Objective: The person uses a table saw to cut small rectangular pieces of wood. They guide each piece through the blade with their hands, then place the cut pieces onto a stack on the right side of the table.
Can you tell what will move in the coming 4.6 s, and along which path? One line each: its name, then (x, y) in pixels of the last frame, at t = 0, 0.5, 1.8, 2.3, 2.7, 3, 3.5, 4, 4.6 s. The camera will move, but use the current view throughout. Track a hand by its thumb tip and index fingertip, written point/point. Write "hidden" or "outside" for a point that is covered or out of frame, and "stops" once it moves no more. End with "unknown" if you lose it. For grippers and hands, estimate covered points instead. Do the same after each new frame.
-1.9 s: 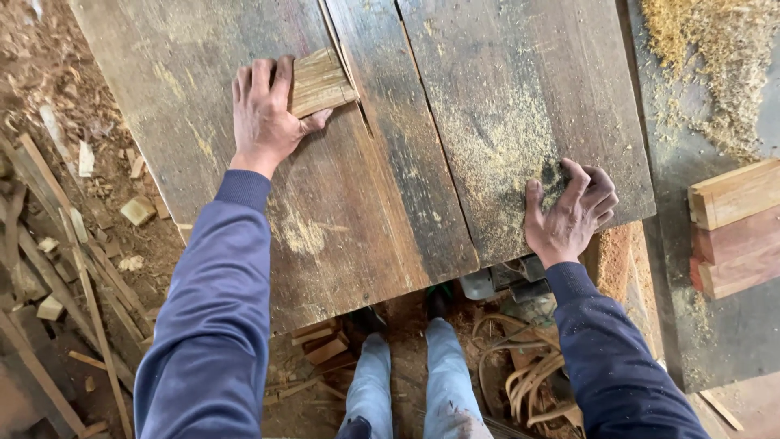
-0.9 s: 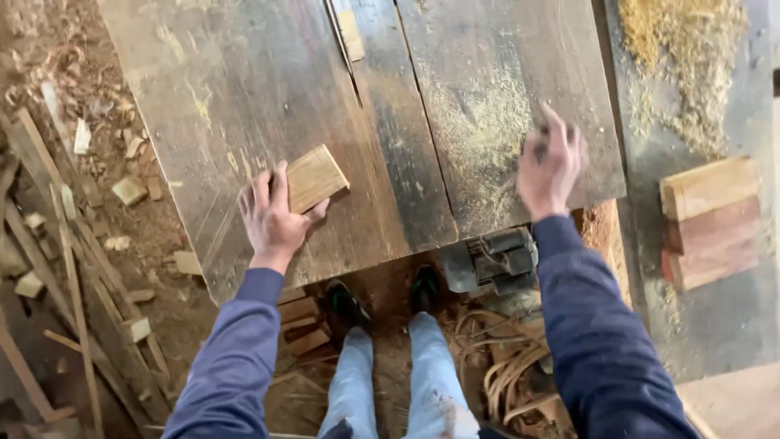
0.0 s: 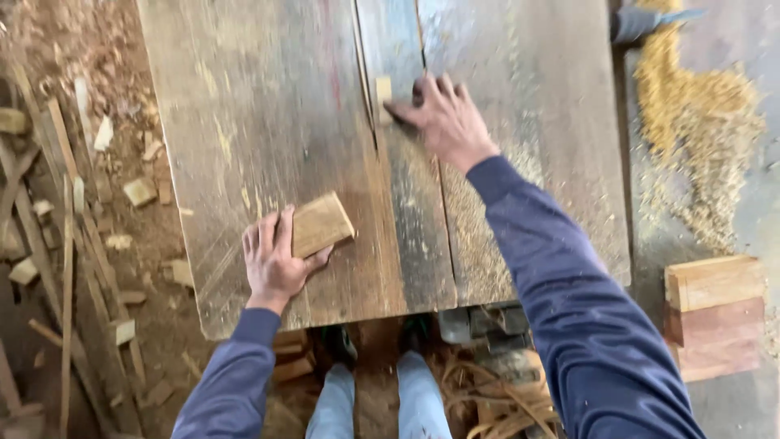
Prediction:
pale yellowish wood block: (316, 226) (313, 222) hidden hidden hidden hidden hidden (709, 384) (709, 384)
small pale wood offcut: (384, 99) (412, 294) hidden hidden hidden hidden hidden hidden hidden
light tan wood block: (273, 316) (273, 316) (273, 316) (273, 316) (273, 318) (270, 322) (172, 400) (332, 348) (350, 264)
left hand: (331, 253)/(287, 209) (329, 250)/(292, 219) (295, 398)/(283, 391) (263, 382)/(242, 389) (272, 319)/(240, 326) (256, 327)/(248, 328) outside/(132, 427) (290, 393)/(296, 363) (360, 297)/(338, 235)
right hand: (404, 122)/(387, 96) (438, 307)/(431, 307) (621, 430)/(656, 431) (325, 340)/(323, 337) unknown

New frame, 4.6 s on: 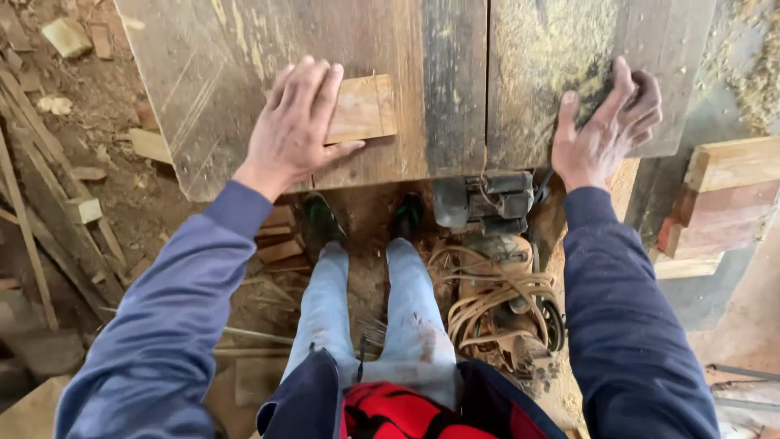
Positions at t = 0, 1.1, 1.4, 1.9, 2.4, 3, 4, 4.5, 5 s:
light tan wood block: (346, 110) outside outside outside outside outside outside outside outside
left hand: (361, 147)/(332, 66) outside outside outside outside outside outside outside outside
right hand: (576, 89)/(619, 63) (581, 73)/(624, 46) (582, 73)/(625, 47) (582, 75)/(625, 48) (580, 79)/(624, 51) (579, 80)/(625, 48) (574, 87)/(624, 54) (575, 85)/(623, 52) (580, 84)/(628, 52)

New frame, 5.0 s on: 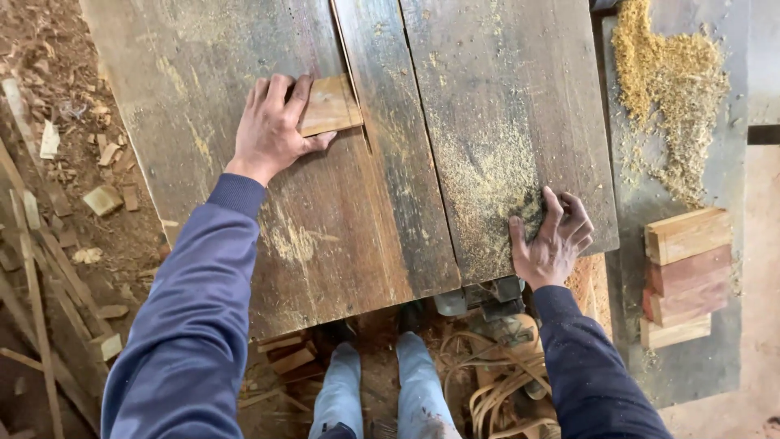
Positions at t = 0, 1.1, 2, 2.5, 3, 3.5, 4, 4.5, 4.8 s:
light tan wood block: (321, 106) (283, 211) (331, 166) (333, 148) (329, 140) (327, 139) (329, 131) (328, 124) (330, 119)
left hand: (337, 137)/(304, 79) (239, 216)/(197, 189) (349, 193)/(322, 139) (352, 178)/(324, 123) (350, 169)/(322, 118) (349, 167)/(321, 113) (349, 160)/(321, 108) (344, 156)/(322, 98) (343, 150)/(320, 93)

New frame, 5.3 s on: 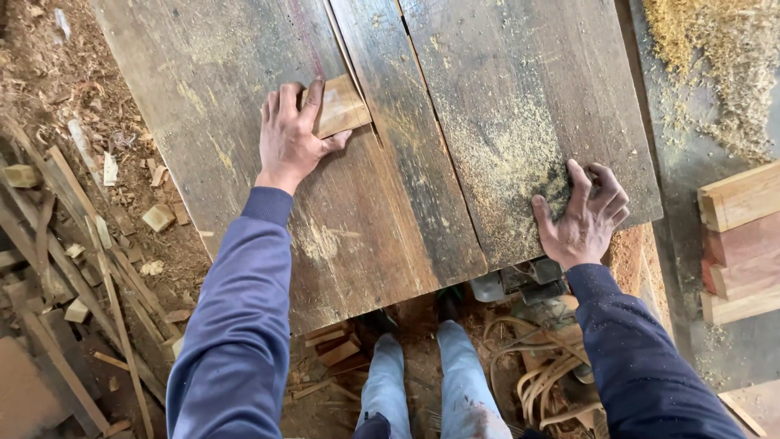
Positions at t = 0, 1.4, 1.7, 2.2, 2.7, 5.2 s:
light tan wood block: (331, 107) (548, 356) (610, 369) (752, 349) outside outside
reddish-brown wood block: (325, 321) (325, 321) (325, 321) (325, 321) (325, 321) (217, 401)
left hand: (349, 139)/(316, 81) (575, 387)/(537, 336) (639, 411)/(611, 348) (559, 407)/(558, 362) (405, 429)/(388, 420) (234, 407)/(225, 393)
right hand: (537, 196)/(570, 162) (598, 355)/(577, 343) (683, 374)/(666, 357) outside outside (346, 309)/(338, 292)

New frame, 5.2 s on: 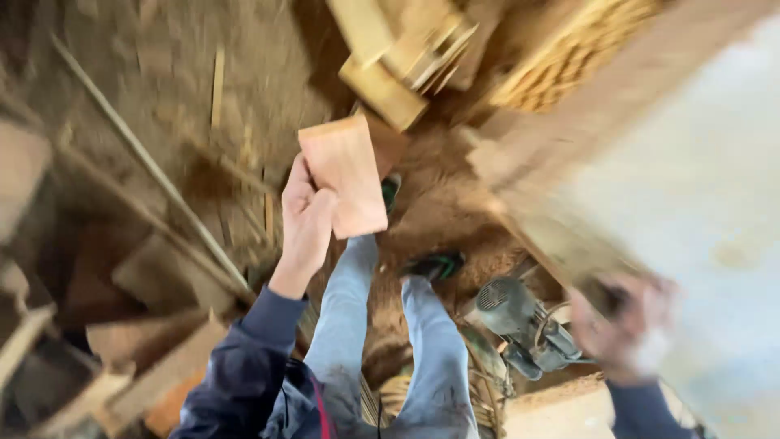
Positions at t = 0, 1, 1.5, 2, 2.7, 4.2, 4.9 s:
reddish-brown wood block: (344, 176) (779, 348) outside outside outside outside outside
left hand: (331, 196)/(333, 164) outside (726, 323)/outside outside outside outside outside
right hand: (576, 293)/(606, 279) outside outside outside outside outside outside

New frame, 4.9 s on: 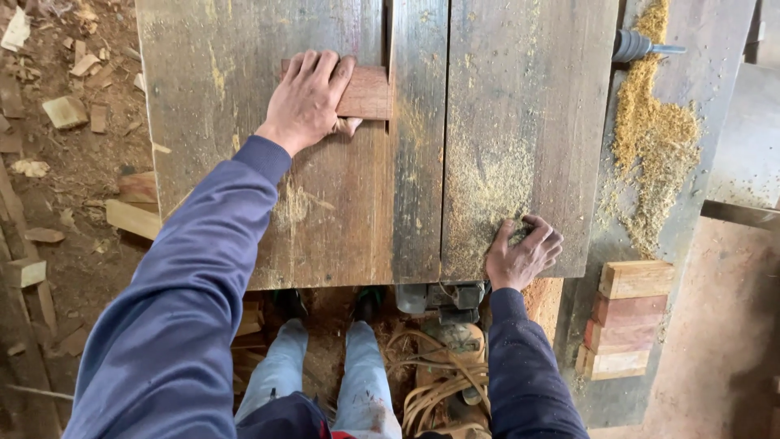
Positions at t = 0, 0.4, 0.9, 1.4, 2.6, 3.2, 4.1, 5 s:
reddish-brown wood block: (344, 90) (344, 83) (343, 73) (348, 56) (335, 174) (356, 126) (354, 116) (353, 118)
left hand: (362, 121)/(346, 62) (363, 116)/(345, 56) (361, 106)/(344, 42) (366, 91)/(349, 29) (341, 205)/(336, 145) (359, 161)/(345, 99) (359, 150)/(348, 89) (361, 150)/(346, 89)

